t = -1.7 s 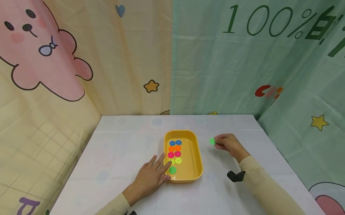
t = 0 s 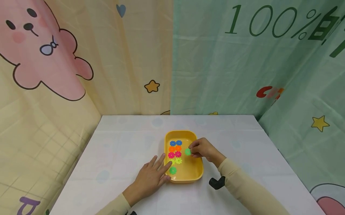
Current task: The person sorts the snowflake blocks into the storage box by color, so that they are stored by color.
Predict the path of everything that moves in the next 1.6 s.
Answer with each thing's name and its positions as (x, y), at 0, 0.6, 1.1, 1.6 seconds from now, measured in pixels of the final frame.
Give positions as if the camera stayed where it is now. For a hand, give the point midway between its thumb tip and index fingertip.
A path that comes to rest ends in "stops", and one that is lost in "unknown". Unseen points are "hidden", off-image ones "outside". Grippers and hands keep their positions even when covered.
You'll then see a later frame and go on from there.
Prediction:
green snowflake block: (188, 152) (184, 157) (182, 163) (181, 168)
right hand: (188, 150) (184, 157) (183, 162) (182, 167)

